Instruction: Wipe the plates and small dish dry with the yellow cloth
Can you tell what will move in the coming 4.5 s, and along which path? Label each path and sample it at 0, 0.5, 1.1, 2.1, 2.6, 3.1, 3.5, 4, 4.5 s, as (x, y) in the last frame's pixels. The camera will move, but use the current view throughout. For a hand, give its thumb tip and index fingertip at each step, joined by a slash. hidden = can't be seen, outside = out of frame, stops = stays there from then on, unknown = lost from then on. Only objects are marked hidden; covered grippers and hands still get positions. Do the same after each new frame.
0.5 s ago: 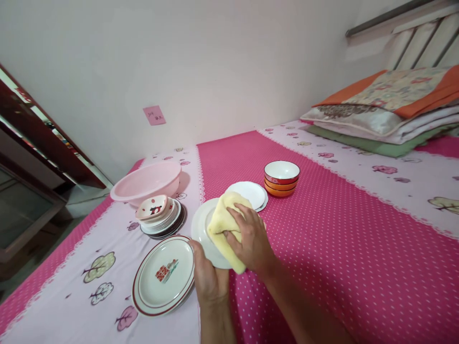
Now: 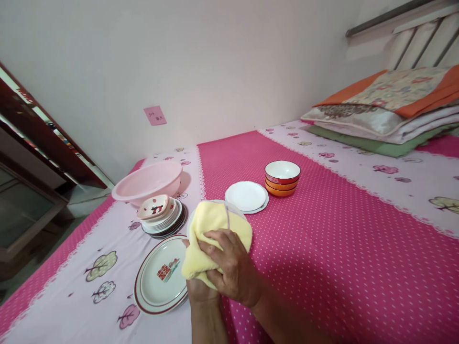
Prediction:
yellow cloth: (215, 234) (245, 223) (253, 226) (237, 254) (230, 235) (246, 222) (243, 234) (249, 231) (259, 244)
yellow-rimmed floral plate: (217, 235) (237, 238) (218, 225) (216, 224) (220, 227) (237, 237) (217, 230) (226, 227) (238, 259)
left hand: (189, 243)/(201, 227) (216, 230)/(227, 219) (194, 232)/(198, 218) (205, 235)/(207, 223) (194, 232)/(215, 218) (208, 229)/(223, 215) (183, 239)/(198, 219) (196, 231)/(199, 218) (214, 236)/(212, 228)
right hand: (209, 265)/(197, 243) (244, 213)/(242, 199) (248, 210)/(243, 208) (240, 247)/(228, 236) (220, 253)/(213, 231) (234, 222)/(226, 207) (240, 216)/(242, 208) (247, 218)/(246, 213) (253, 229)/(247, 223)

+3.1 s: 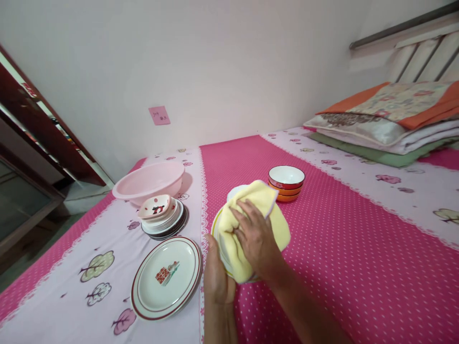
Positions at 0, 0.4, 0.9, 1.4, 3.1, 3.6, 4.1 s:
yellow cloth: (251, 226) (246, 238) (254, 235) (265, 249) hidden (238, 290) (236, 291)
yellow-rimmed floral plate: (240, 241) (220, 232) (230, 230) (242, 263) (207, 198) hidden hidden
left hand: (211, 231)/(226, 218) (185, 240)/(201, 220) (199, 233)/(202, 219) (218, 238)/(216, 231) (187, 208)/(189, 206) unknown
right hand: (239, 225)/(230, 209) (245, 220)/(246, 212) (253, 221)/(250, 217) (259, 233)/(252, 227) unknown

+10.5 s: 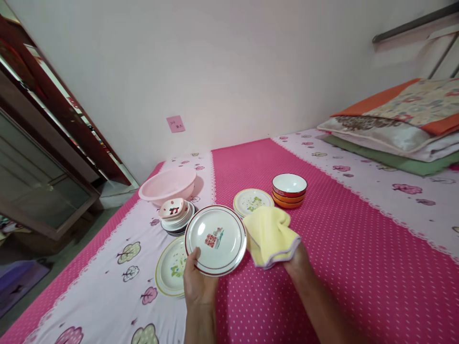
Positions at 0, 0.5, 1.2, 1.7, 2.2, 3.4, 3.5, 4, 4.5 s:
yellow cloth: hidden (237, 247) (248, 237) (255, 237) (232, 251) (235, 253) (243, 250) (279, 229) (285, 233)
red-rimmed plate with red emblem: (215, 240) (233, 245) (267, 261) (234, 248) (237, 247) (239, 248) (252, 254) (257, 262) (249, 258)
left hand: (200, 247)/(202, 234) (205, 245)/(224, 234) (231, 249)/(239, 235) (208, 248)/(222, 234) (207, 255)/(210, 244) (215, 252)/(220, 239) (223, 252)/(225, 237) (244, 257)/(250, 254) (234, 251)/(238, 247)

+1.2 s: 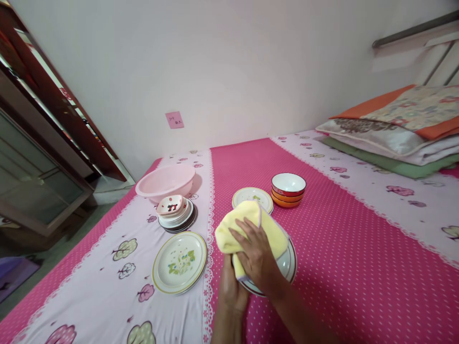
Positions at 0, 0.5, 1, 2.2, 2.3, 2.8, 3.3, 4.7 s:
yellow cloth: (247, 234) (253, 235) (231, 248) (234, 250) (243, 247) (278, 227) (284, 231) (268, 247)
red-rimmed plate with red emblem: (265, 259) (233, 246) (236, 244) (237, 245) (251, 251) (256, 260) (248, 256) (260, 267)
left hand: (230, 246)/(238, 232) (207, 245)/(221, 232) (205, 253)/(209, 242) (213, 249)/(219, 236) (221, 249)/(224, 234) (243, 254)/(249, 251) (233, 249)/(237, 245) (248, 254)/(253, 248)
right hand: (241, 248)/(229, 230) (248, 242)/(243, 225) (224, 271)/(208, 255) (233, 273)/(213, 256) (237, 265)/(218, 244) (278, 220)/(275, 217) (294, 218)/(296, 219) (271, 235)/(264, 224)

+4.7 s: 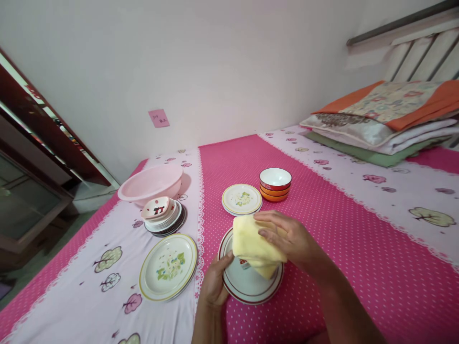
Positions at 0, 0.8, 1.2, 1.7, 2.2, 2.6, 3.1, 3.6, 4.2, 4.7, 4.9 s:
yellow cloth: (256, 244) (266, 262) (234, 247) (256, 248) (249, 245) (232, 250) (256, 256) (230, 251) (258, 239) (239, 233) (233, 232)
red-rimmed plate with red emblem: (250, 264) (244, 265) (217, 240) (237, 255) (231, 255) (218, 239) (241, 268) (213, 237) (245, 256) (228, 243) (220, 242)
left hand: (237, 252)/(243, 246) (225, 247)/(226, 240) (201, 241)/(206, 230) (211, 241)/(211, 234) (209, 239)/(208, 236) (197, 242)/(194, 240) (221, 243)/(222, 241) (190, 245)/(191, 241) (220, 239)/(228, 237) (205, 239)/(214, 229) (197, 241)/(209, 231)
right hand: (258, 232)/(252, 221) (249, 243)/(248, 232) (235, 233)/(233, 229) (250, 238)/(243, 236) (246, 237)/(238, 231) (232, 240)/(229, 234) (253, 248)/(241, 245) (234, 243)/(227, 238) (253, 231)/(251, 224) (244, 230)/(248, 213) (224, 250)/(226, 228)

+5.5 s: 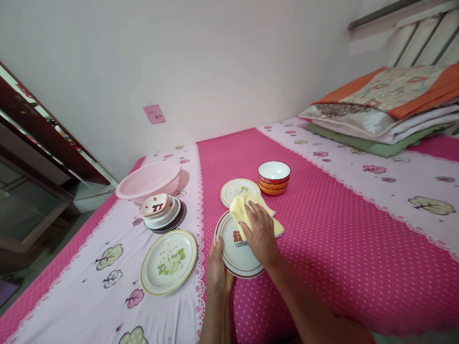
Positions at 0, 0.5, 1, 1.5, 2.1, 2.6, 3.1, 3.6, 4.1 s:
yellow cloth: (252, 214) (229, 238) (264, 211) (253, 240) (258, 233) (224, 252) (236, 243) (244, 243) (300, 206)
red-rimmed plate with red emblem: (243, 244) (216, 234) (244, 245) (260, 271) (240, 249) (207, 232) (223, 221) (220, 223) (218, 224)
left hand: (221, 234)/(227, 227) (195, 237)/(208, 229) (227, 236)/(226, 231) (242, 246)/(245, 238) (217, 236)/(216, 231) (187, 238)/(193, 229) (208, 234)/(204, 236) unknown
right hand: (242, 222)/(242, 205) (225, 254)/(214, 248) (258, 216)/(255, 206) (252, 248)/(242, 223) (248, 230)/(248, 220) (223, 239)/(219, 236) (235, 229)/(233, 225) (244, 226)/(236, 217) (305, 203)/(305, 195)

